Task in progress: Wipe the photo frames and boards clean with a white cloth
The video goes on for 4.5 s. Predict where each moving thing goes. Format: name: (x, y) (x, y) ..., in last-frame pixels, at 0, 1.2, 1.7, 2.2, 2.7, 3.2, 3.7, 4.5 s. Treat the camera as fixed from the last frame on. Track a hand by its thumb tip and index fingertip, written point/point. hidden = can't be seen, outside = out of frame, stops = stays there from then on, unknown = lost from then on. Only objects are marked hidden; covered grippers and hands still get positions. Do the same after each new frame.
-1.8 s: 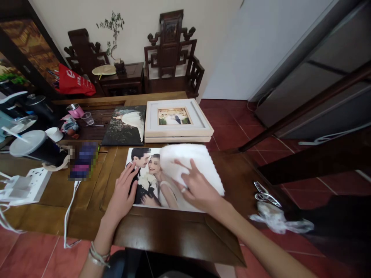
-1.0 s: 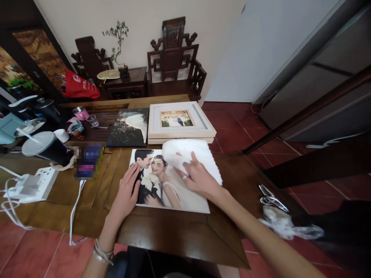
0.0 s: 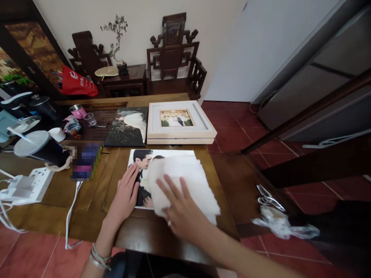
white cloth: (182, 185) (175, 184) (159, 202) (181, 176) (171, 160) (200, 199) (194, 160) (195, 161)
right hand: (165, 219)/(164, 216) (157, 214)/(153, 206) (148, 246)/(143, 236) (167, 189)/(164, 192) (160, 171)/(158, 177) (199, 234)/(197, 242) (185, 170)/(182, 173) (187, 170)/(184, 175)

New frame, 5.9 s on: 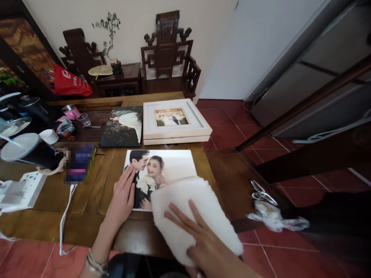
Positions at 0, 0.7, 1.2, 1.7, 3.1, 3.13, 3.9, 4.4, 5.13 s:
white cloth: (194, 216) (178, 183) (168, 169) (172, 214) (155, 173) (155, 180) (146, 157) (188, 160) (188, 164)
left hand: (134, 184)/(138, 169) (133, 185)/(137, 169) (133, 185)/(137, 169) (133, 184)/(137, 168) (124, 186)/(127, 167) (122, 187)/(126, 167) (135, 187)/(140, 173) stops
right hand: (193, 263)/(190, 270) (165, 209)/(161, 209) (153, 186)/(151, 184) (154, 263)/(151, 250) (139, 202)/(137, 196) (139, 210)/(136, 204) (133, 167)/(136, 174) (178, 168)/(176, 172) (178, 177)/(177, 181)

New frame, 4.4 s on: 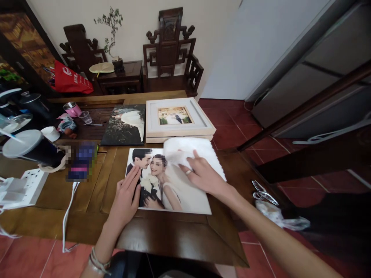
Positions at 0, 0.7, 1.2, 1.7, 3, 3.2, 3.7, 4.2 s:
white cloth: (192, 159) (192, 163) (193, 160) hidden (190, 163) (202, 198) (189, 160) (193, 213)
right hand: (182, 166)/(180, 171) (182, 176)/(180, 180) (183, 176)/(181, 182) unknown

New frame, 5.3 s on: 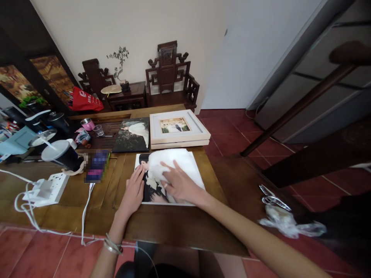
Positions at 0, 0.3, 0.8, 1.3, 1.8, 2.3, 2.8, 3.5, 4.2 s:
white cloth: (174, 171) (163, 176) (191, 172) (155, 159) (195, 165) (191, 176) (202, 194) (192, 162) (187, 168)
left hand: (144, 180)/(146, 167) (135, 178)/(138, 164) (144, 180)/(146, 168) stops
right hand: (162, 183)/(161, 184) (152, 202)/(149, 199) (185, 193)/(183, 198) (143, 165)/(141, 169) (186, 173)/(185, 180) (184, 196)/(184, 202) (197, 217)/(196, 223) (182, 168)/(184, 175) (178, 178)/(179, 185)

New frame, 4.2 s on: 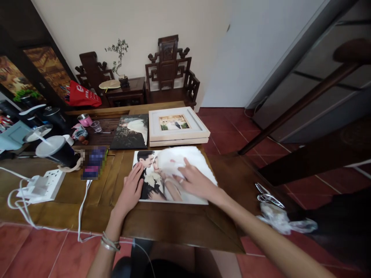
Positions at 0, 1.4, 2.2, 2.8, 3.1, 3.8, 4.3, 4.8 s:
white cloth: (185, 166) (183, 198) (180, 206) (166, 161) (175, 201) (162, 189) (169, 165) (177, 160)
right hand: (177, 176)/(177, 183) (168, 227)/(164, 221) (168, 238)/(164, 235) (152, 177)/(149, 174) (164, 230)/(159, 227) (151, 223)/(146, 217) (160, 177)/(157, 180) (163, 170)/(160, 173)

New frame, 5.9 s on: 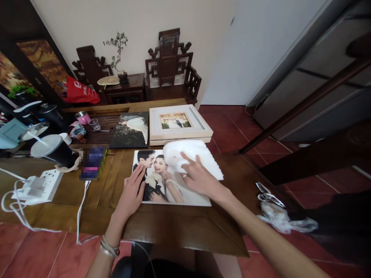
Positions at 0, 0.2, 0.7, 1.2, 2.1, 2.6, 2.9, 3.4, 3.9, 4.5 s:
white cloth: (191, 161) (198, 183) (195, 178) (192, 181) (187, 171) (192, 189) (181, 159) (192, 208) (181, 157) (189, 211)
right hand: (185, 175)/(181, 177) (195, 212)/(188, 214) (193, 202)/(186, 206) (186, 208)/(179, 210) (177, 191)/(172, 192) (190, 215)/(180, 217) (176, 170)/(171, 173) (187, 239)/(178, 240) (172, 170)/(169, 172) (186, 250)/(179, 253)

